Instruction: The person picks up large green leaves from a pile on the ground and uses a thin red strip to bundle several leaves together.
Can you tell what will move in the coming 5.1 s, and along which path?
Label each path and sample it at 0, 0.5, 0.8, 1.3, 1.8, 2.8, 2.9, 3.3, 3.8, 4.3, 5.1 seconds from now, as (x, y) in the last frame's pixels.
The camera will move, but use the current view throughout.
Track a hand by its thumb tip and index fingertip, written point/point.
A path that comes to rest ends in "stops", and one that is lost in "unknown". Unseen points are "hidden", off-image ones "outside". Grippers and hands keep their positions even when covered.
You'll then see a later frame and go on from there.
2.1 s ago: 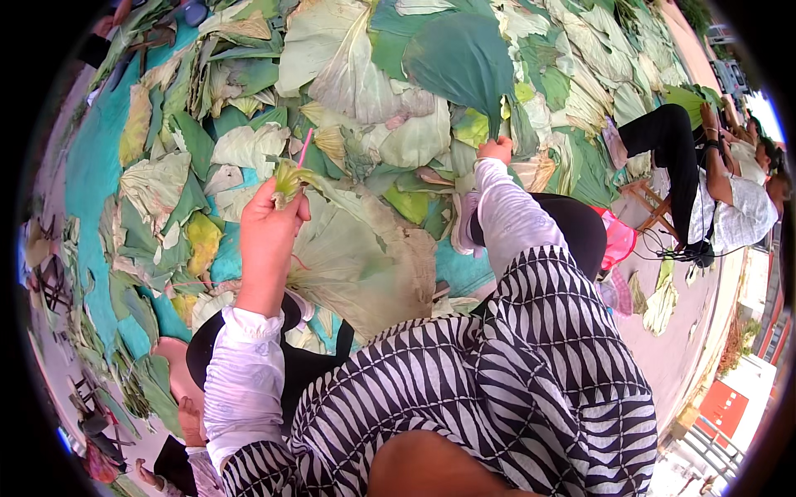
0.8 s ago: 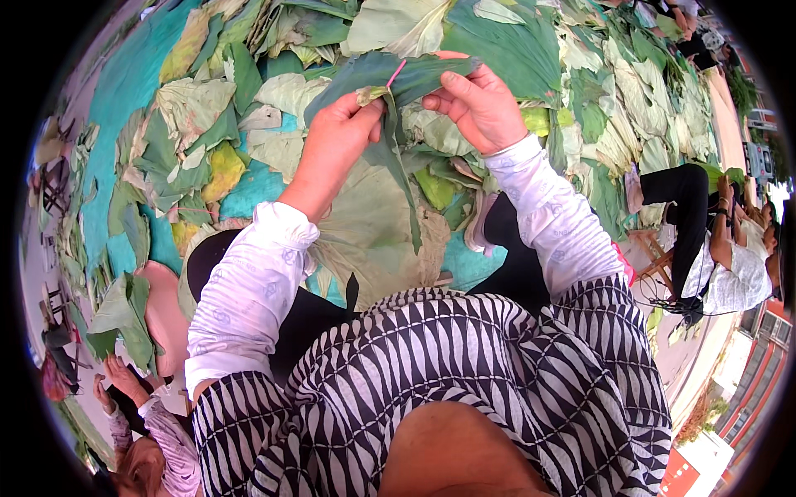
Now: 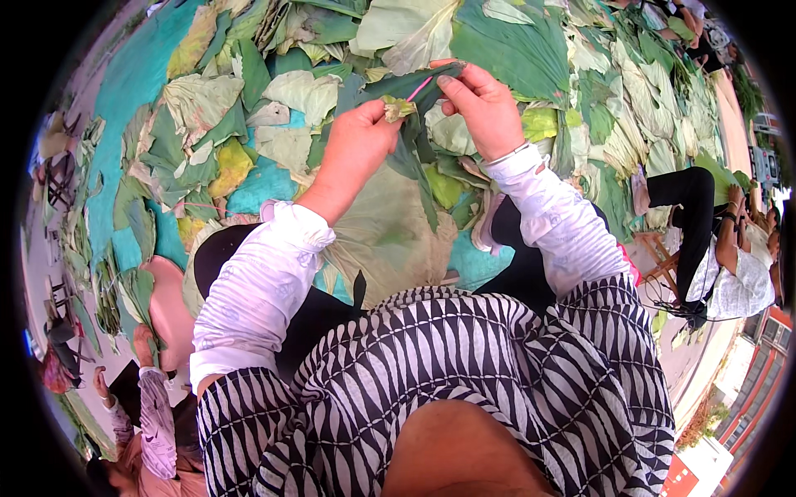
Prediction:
thin red strip: (419, 89) (417, 92) (415, 87) (421, 103) (396, 117) (344, 149) (348, 146) (360, 150) (329, 142) (368, 102) (391, 121)
folded pale green leaf: (404, 130) (400, 127) (396, 129) (406, 149) (366, 179) hidden hidden hidden hidden hidden hidden
dark blue-green leaf: (404, 106) (393, 94) (408, 123) (423, 159) (381, 190) (381, 214) (384, 211) (389, 216) (385, 225) stops
large green ribbed leaf: (510, 50) (510, 50) (510, 50) (510, 50) (510, 50) (510, 50) (510, 50) (510, 50) (510, 50) (510, 50) (525, 40)
left hand: (400, 113)/(405, 117) (396, 119)/(403, 120) (395, 115)/(400, 119) (366, 112)/(397, 123) (349, 144)/(353, 142) (313, 218)/(310, 222) (315, 219)/(310, 224) (309, 220)/(305, 223) (314, 140)/(321, 152) (357, 115)/(365, 114) (374, 134)/(380, 134)
right hand: (443, 78)/(434, 63) (438, 89)/(430, 72) (428, 105)/(416, 78) (412, 113)/(405, 108) (376, 147)/(370, 138) (372, 129)/(369, 135) (374, 131)/(370, 136) (382, 135)/(370, 135) (375, 118)/(372, 120) (433, 80)/(428, 92) (559, 83)/(571, 88)

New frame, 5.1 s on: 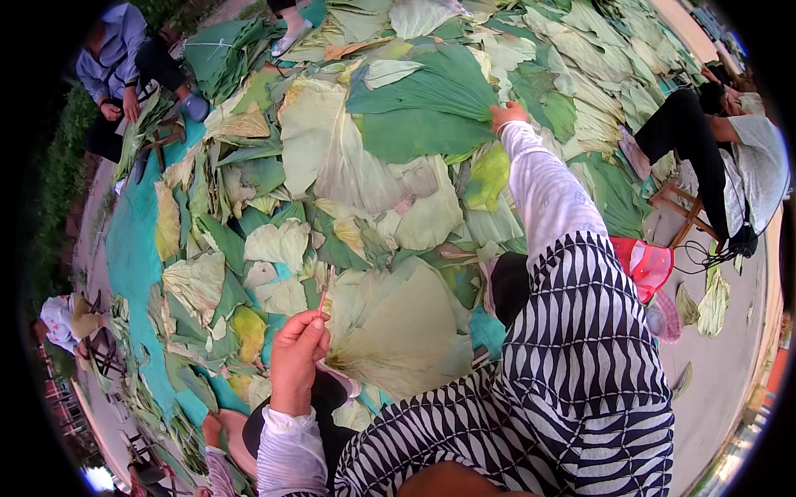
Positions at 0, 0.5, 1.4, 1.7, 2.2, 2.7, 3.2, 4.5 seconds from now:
thin red strip: (323, 298) (311, 302) (294, 301) (303, 290) (290, 284) (256, 292) (235, 291) (297, 268)
large green ribbed leaf: (425, 87) (394, 82) (327, 323) (351, 306) (344, 273) (336, 292) (342, 271) (329, 292)
left hand: (314, 321)/(320, 316) (309, 318)/(315, 314) (311, 308)/(311, 310) (328, 312)/(323, 311) (306, 306)/(305, 300) (287, 315)/(282, 305) (267, 307)/(262, 302) (300, 282)/(310, 280)
right hand: (485, 105)/(500, 100) (447, 97)/(456, 93) (322, 301)/(313, 286) (328, 229)/(314, 220) (348, 219)/(337, 202) (358, 160)/(354, 157) (398, 121)/(397, 111) (307, 258)/(292, 237)

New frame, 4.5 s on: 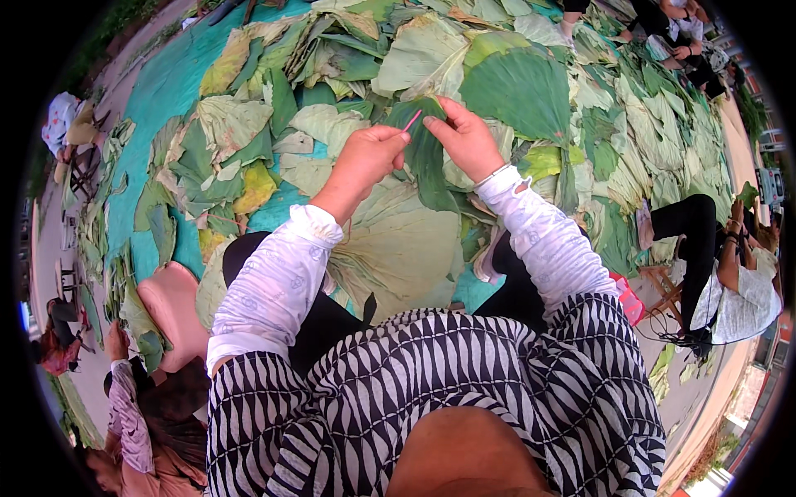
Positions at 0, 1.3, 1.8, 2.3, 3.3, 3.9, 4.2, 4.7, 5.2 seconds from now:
thin red strip: (410, 122) (421, 137) (421, 137) hidden hidden (398, 141) (390, 140) (399, 130) hidden
large green ribbed leaf: (427, 152) (417, 178) (416, 181) (415, 184) (429, 196) (433, 174) (421, 163) (416, 170) (391, 203)
broad round green leaf: (520, 92) (520, 92) (520, 92) (520, 92) (520, 92) (543, 107) (520, 91) (481, 83) (367, 154)
left hand: (407, 132)/(411, 138) (417, 146)/(416, 162) (416, 145)/(413, 163) (414, 143)/(412, 159) (420, 160)/(425, 167) (371, 146)/(377, 155) (386, 146)/(391, 154) (388, 139)/(394, 148) (392, 146)/(396, 151)
right hand: (427, 118)/(423, 99) (435, 126)/(430, 113) (430, 130)/(425, 119) (424, 141)/(418, 126) (452, 156)/(439, 136) (548, 136)/(551, 145) (555, 134)/(559, 140) (539, 75)/(529, 67) (430, 126)/(419, 121)

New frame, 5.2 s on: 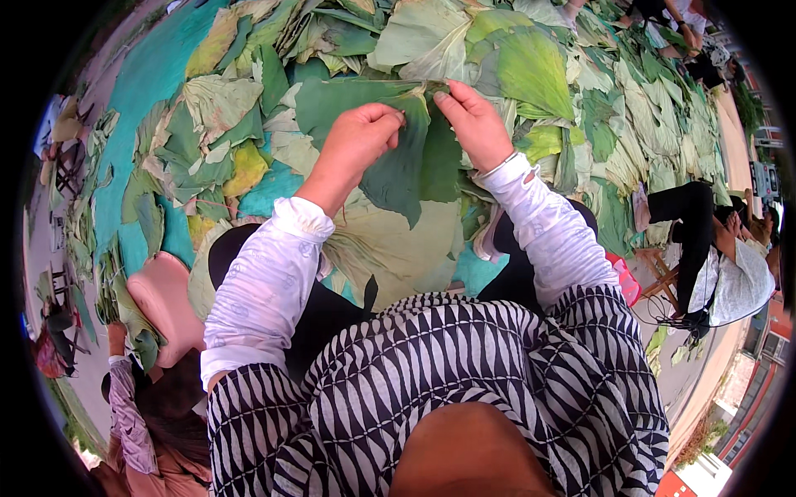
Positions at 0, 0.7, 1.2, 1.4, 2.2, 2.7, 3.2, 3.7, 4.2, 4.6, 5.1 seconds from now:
thin red strip: hidden hidden hidden (377, 143) (371, 154) (383, 167) (370, 156) (363, 158) (361, 160) (363, 164) (366, 173)
large green ribbed leaf: (398, 174) (414, 149) (396, 168) (399, 158) (409, 227) (412, 231) (374, 228) (409, 239) (378, 213) (391, 200) (402, 222)
broad round green leaf: (379, 118) (397, 100) (406, 119) (419, 144) (411, 209) (415, 216) (380, 207) (391, 198) (364, 185) (343, 186) (397, 200)
left hand: (401, 113)/(405, 119) (403, 112)/(408, 118) (402, 113)/(405, 121) (386, 103)/(383, 101) (334, 208)/(352, 200) (335, 222)/(347, 223) (329, 198)/(331, 169) (407, 214)/(375, 201) (397, 193)/(387, 187) (360, 192)/(369, 192) (391, 225)/(395, 227)
right hand: (441, 94)/(429, 89) (434, 97)/(423, 80) (427, 97)/(414, 93) (427, 92)/(418, 93) (408, 100)/(405, 106) (401, 115)/(394, 125) (403, 94)/(394, 100) (407, 89)/(402, 96) (390, 103)/(384, 111) (387, 113)/(375, 122) (383, 126)/(369, 137)

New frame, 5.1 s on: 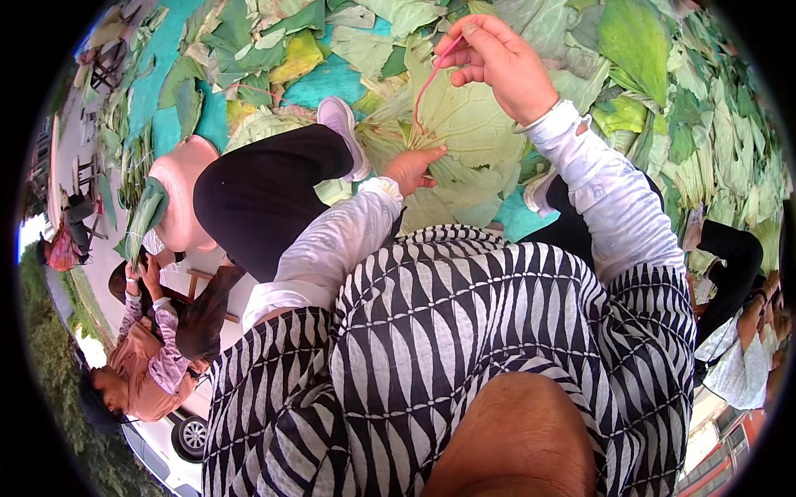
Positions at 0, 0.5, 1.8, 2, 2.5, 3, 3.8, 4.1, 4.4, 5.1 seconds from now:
thin red strip: (432, 75) (457, 80) hidden hidden hidden hidden hidden (484, 91) (492, 103) (492, 100)
broad round green leaf: (458, 118) (456, 128) (463, 150) stops
left hand: (445, 142)/(448, 146) (409, 143)/(413, 146) (505, 42)/(508, 45) (497, 43)/(502, 49) (493, 23)/(500, 28) (503, 25)/(511, 25) (376, 69)/(371, 46) (405, 115)/(402, 106) (449, 117)/(455, 89) (470, 119)/(474, 114)
right hand: (464, 28)/(445, 37) (542, 10)/(522, 17) (493, 14)/(486, 19) (490, 26)/(484, 32) (487, 8)/(480, 14) (506, 11)/(495, 18) outside (551, 14)/(520, 25) (543, 51)/(510, 72) (482, 92)/(468, 72)

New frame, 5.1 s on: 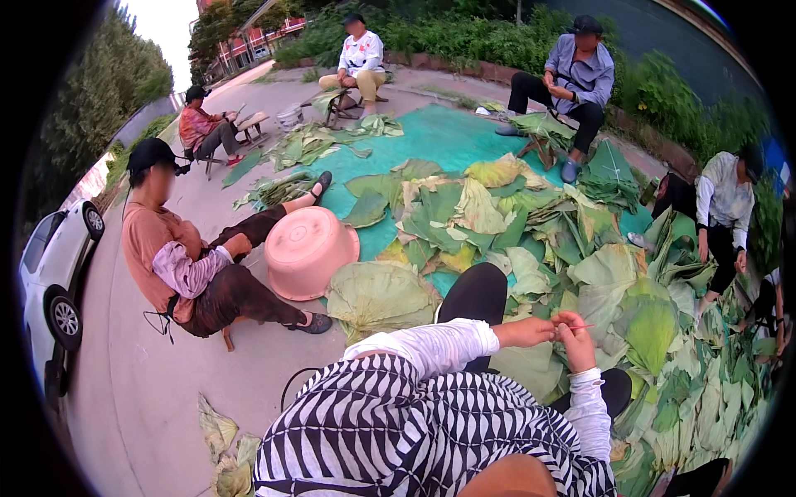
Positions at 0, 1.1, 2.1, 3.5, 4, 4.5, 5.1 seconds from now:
thin red strip: (566, 328) hidden hidden (553, 318) (552, 317) (551, 317) (564, 322)
right hand: (566, 320)/(563, 310) (554, 319)/(546, 321) (570, 316)/(563, 310) (580, 306)/(570, 308) (575, 309)/(566, 310) (573, 301)/(566, 302) (585, 319)/(579, 321)

